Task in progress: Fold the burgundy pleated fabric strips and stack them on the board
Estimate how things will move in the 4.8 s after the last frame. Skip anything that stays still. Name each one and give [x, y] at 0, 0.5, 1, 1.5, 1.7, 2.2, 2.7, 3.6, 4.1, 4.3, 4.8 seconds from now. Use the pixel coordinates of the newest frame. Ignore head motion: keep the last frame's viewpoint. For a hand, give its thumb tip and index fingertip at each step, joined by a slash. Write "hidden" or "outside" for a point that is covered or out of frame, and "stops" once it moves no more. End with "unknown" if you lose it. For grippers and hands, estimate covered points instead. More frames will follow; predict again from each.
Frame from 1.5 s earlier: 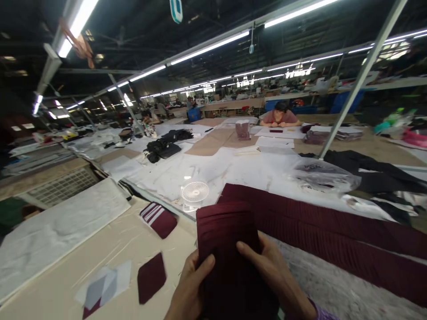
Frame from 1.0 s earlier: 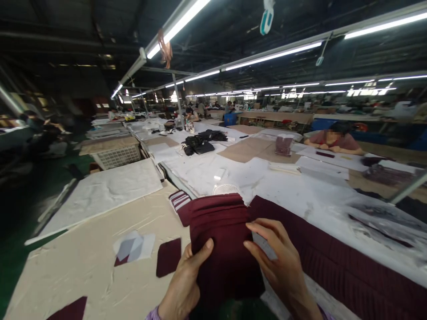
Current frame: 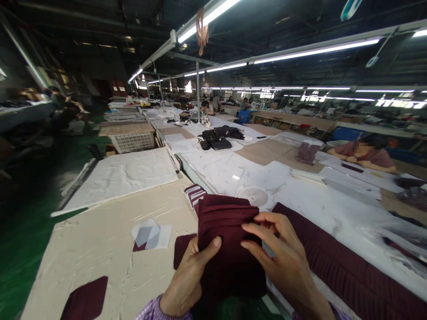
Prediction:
stack of burgundy fabric pieces: [230, 247] [202, 238] [185, 226] [192, 226] [194, 233] [204, 236] [204, 233] [201, 235] [198, 234] [199, 233] [195, 235]
left hand: [222, 236]/[226, 228] [198, 232]/[206, 226] [173, 216]/[180, 212] [181, 220]/[186, 208] [184, 222]/[189, 217] [196, 231]/[199, 221] [191, 219]/[194, 207] [190, 225]/[195, 214] [189, 228]/[192, 214] [188, 224]/[193, 213] [190, 229]/[197, 216]
right hand: [247, 236]/[243, 227] [214, 225]/[213, 230] [195, 244]/[200, 228] [200, 233]/[202, 230] [200, 233]/[200, 235] [209, 235]/[211, 244] [208, 244]/[209, 221] [215, 224]/[218, 214] [207, 219]/[212, 224] [208, 219]/[212, 218] [205, 219]/[202, 212]

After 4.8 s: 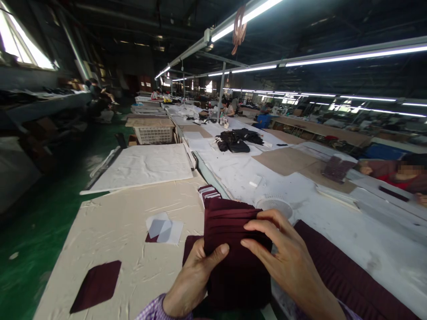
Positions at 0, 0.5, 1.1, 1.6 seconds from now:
left hand: [230, 244]/[236, 229] [231, 249]/[241, 236] [228, 252]/[236, 238] [228, 249]/[237, 238]
right hand: [247, 235]/[245, 227] [244, 242]/[247, 237] [243, 246]/[245, 238] [242, 245]/[243, 239]

